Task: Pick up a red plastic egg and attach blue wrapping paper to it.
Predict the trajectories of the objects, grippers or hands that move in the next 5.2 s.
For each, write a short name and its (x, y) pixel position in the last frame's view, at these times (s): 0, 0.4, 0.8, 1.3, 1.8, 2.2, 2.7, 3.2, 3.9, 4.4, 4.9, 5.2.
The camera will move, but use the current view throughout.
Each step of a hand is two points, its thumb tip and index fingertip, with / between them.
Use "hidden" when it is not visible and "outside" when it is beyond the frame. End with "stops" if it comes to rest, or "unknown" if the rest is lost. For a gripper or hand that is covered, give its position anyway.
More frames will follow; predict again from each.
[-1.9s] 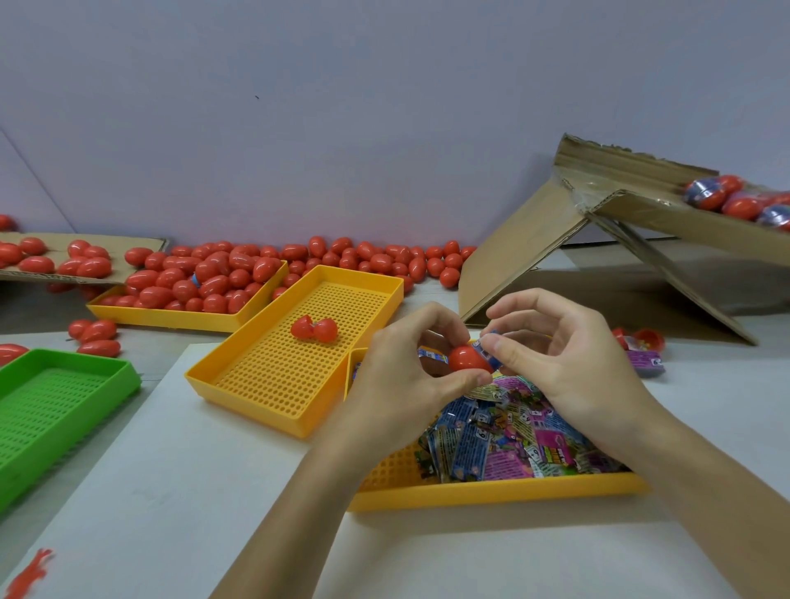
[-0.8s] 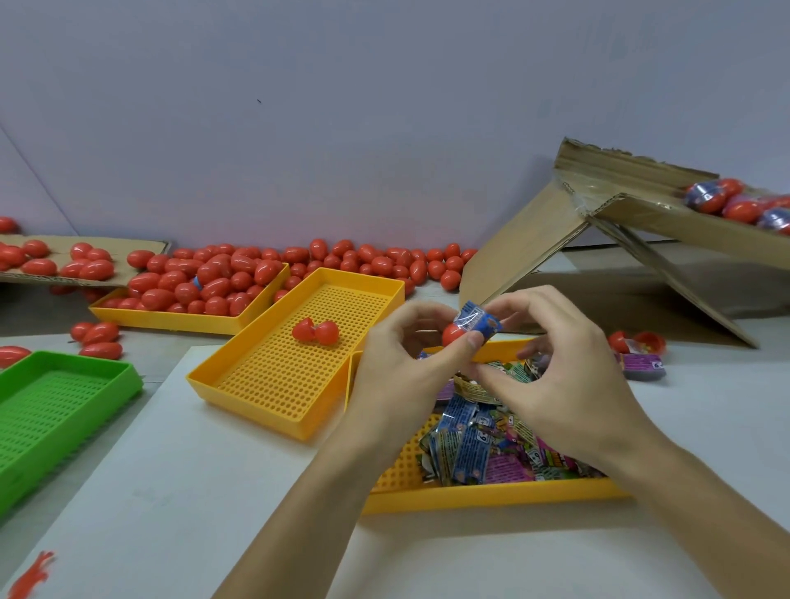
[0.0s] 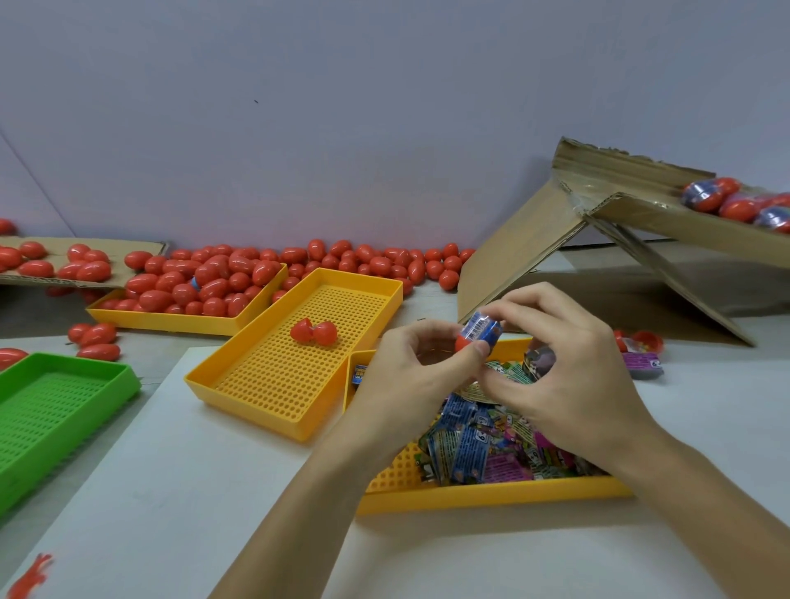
blue wrapper sleeve: (481, 330) (479, 327) (480, 330) (485, 323) (483, 328) (489, 340) (483, 342) (473, 321) (483, 325) (470, 341) (466, 348) (472, 339)
left hand: (484, 345)/(485, 339) (482, 340)/(491, 330) (480, 332)/(491, 323) (466, 320)/(481, 321) (491, 345)/(479, 323) (501, 362)/(483, 325) (499, 361)/(482, 324) (484, 338)/(472, 319) (495, 342)/(485, 326) (493, 344)/(498, 338) (490, 351)/(482, 380) (494, 347)/(491, 370)
right hand: (473, 363)/(476, 313) (472, 364)/(468, 315) (470, 366)/(464, 316) (471, 361)/(470, 308) (497, 337)/(480, 317) (498, 320)/(485, 331) (492, 330)/(483, 337) (471, 360)/(471, 308) (476, 359)/(484, 311) (468, 377)/(464, 320) (474, 383)/(455, 333) (471, 372)/(461, 324)

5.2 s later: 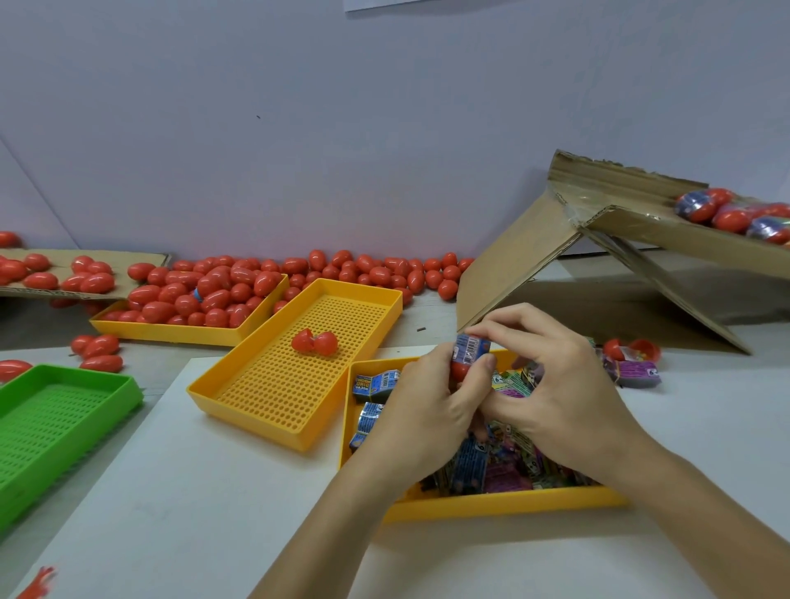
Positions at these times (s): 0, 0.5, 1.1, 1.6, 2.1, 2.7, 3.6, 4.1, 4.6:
red plastic egg: (467, 362) (466, 354) (479, 351) (479, 355) (477, 359) (480, 348) (482, 344) (446, 342) (441, 332)
blue wrapper sleeve: (470, 350) (466, 349) (482, 343) (486, 353) (482, 354) (482, 347) (482, 344) (447, 343) (442, 330)
left hand: (492, 357)/(490, 380) (491, 344)/(500, 364) (469, 326)/(510, 353) (482, 334)/(509, 365) (472, 331)/(501, 355) (474, 339)/(479, 338) (472, 329)/(504, 349) (478, 346)/(446, 335) (439, 320)/(460, 332)
right hand: (469, 382)/(459, 335) (474, 382)/(456, 342) (473, 376)/(460, 330) (473, 381)/(461, 332) (467, 388)/(455, 332) (466, 372)/(462, 315) (472, 374)/(464, 321) (470, 371)/(463, 312) (489, 346)/(471, 314)

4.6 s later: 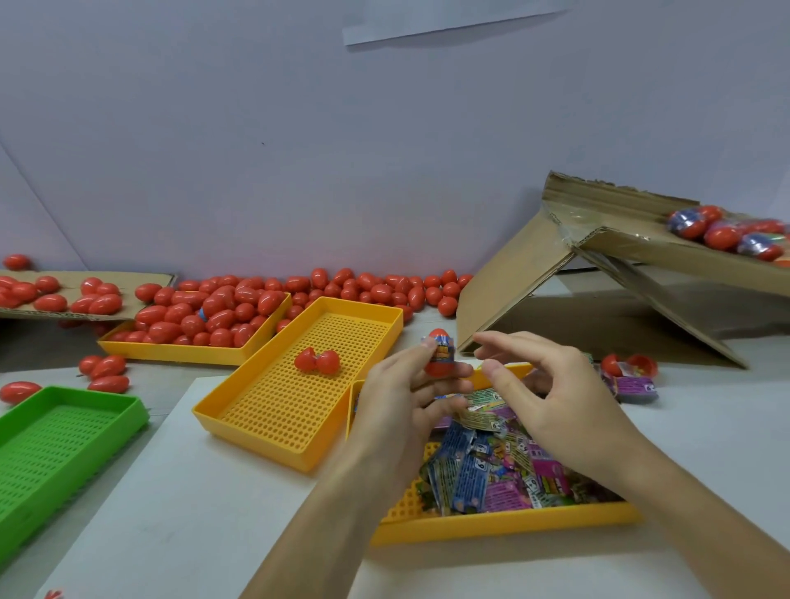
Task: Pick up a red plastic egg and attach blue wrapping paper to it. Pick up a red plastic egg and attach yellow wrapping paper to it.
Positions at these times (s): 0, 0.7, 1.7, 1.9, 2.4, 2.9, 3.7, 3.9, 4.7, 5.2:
red plastic egg: (439, 352) (664, 219) stops
blue wrapper sleeve: (441, 351) hidden (674, 218) stops
red plastic egg: (447, 306) (447, 306) (447, 306) (452, 286) (419, 350) (422, 360) (421, 374) (427, 379) (426, 379) (439, 386)
yellow wrapper sleeve: hidden hidden hidden hidden hidden hidden (478, 369) (485, 377) (478, 379) (493, 376)
left hand: (438, 340)/(459, 351) (526, 185)/(523, 195) (433, 301)/(438, 294) (454, 284)/(454, 279) (421, 335)/(434, 329) (423, 351)/(435, 346) (475, 373)/(475, 384) (484, 379)/(480, 393) (467, 364)/(467, 380) (486, 376)/(487, 385)
right hand: (487, 364)/(469, 333) (492, 359)/(478, 328) (497, 375)/(471, 373) (458, 407)/(457, 400) (483, 388)/(479, 395) (482, 399)/(478, 404) (501, 357)/(485, 349) (491, 364)/(481, 360) (490, 365)/(482, 374) (495, 355)/(482, 384)

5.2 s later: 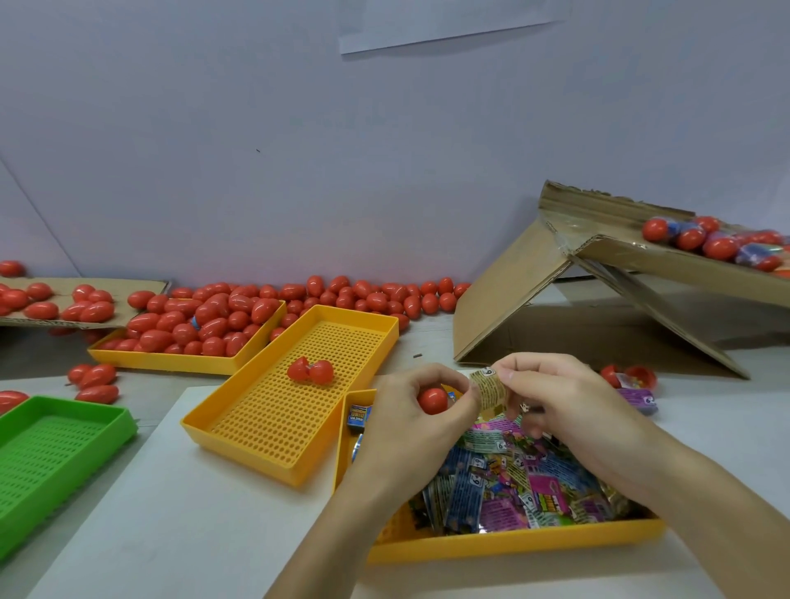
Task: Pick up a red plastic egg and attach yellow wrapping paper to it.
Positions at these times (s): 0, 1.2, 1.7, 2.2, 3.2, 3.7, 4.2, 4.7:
red plastic egg: (432, 400) (439, 403) (426, 397) (426, 398) (421, 389) (416, 389) (427, 393) (433, 391)
yellow wrapper sleeve: (488, 389) (468, 387) (465, 397) (465, 420) (480, 368) (477, 370) (477, 373) (495, 356)
left hand: (481, 389)/(482, 399) (478, 389)/(465, 416) (465, 380)/(464, 413) (464, 388)/(464, 418) (465, 373)/(472, 382) (463, 366)/(470, 387) (481, 374)/(482, 387) (480, 379)/(476, 371)
right hand: (490, 367)/(476, 397) (483, 396)/(474, 399) (464, 423)/(459, 403) (459, 438)/(476, 437) (484, 379)/(472, 374) (479, 383)/(463, 368) (492, 364)/(465, 377) (506, 350)/(486, 351)

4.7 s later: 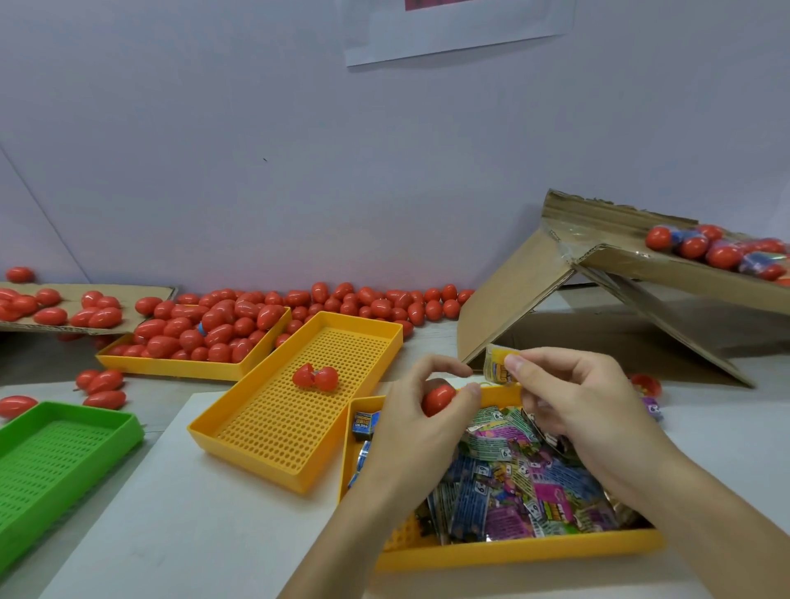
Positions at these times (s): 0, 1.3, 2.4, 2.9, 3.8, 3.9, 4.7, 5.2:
red plastic egg: (438, 399) (471, 385) (471, 385) (471, 391) (474, 387) (474, 387) (471, 388) (465, 388)
yellow wrapper sleeve: (500, 364) (497, 368) (491, 369) (489, 375) (480, 373) stops
left hand: (485, 387)/(480, 379) (484, 385)/(473, 363) (491, 396)/(473, 369) (494, 400)/(476, 365) (475, 374)/(481, 372) (475, 373)/(481, 370) (490, 384)/(488, 375) (490, 383)/(485, 371)
right hand: (511, 358)/(491, 359) (501, 364)/(496, 361) (499, 380)/(486, 350) (494, 386)/(484, 352) (470, 407)/(477, 362) (466, 410)/(476, 363) (466, 412)/(470, 366) (468, 415)/(465, 371)

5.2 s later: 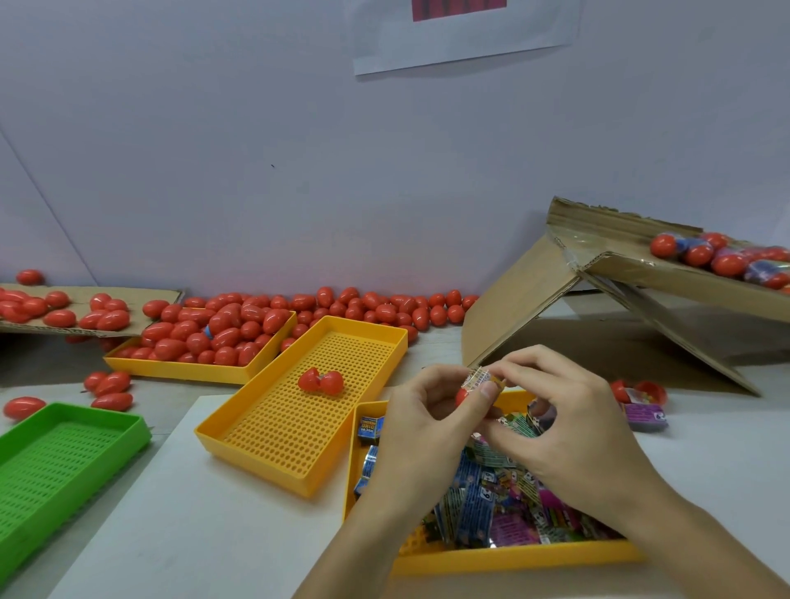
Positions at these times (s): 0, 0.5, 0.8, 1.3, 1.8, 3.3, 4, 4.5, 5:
red plastic egg: (472, 394) (472, 394) (472, 396) (472, 393) (470, 404) (486, 423) (482, 425) (484, 415) (488, 414)
yellow wrapper sleeve: (483, 382) (483, 381) (483, 385) (483, 382) (475, 392) (487, 403) (488, 405) (486, 397) (484, 396)
left hand: (496, 390)/(491, 377) (498, 390)/(491, 378) (488, 387)/(491, 378) (491, 386)/(488, 377) (494, 397)/(495, 412) (510, 394)/(524, 432) (491, 382)/(517, 421) (486, 369)/(531, 399) (499, 378)/(538, 423)
right hand: (474, 420)/(471, 377) (479, 421)/(473, 380) (475, 423)/(470, 383) (479, 416)/(475, 376) (482, 426)/(470, 380) (471, 455)/(460, 396) (475, 451)/(458, 389) (476, 437)/(465, 383) (482, 439)/(466, 385)

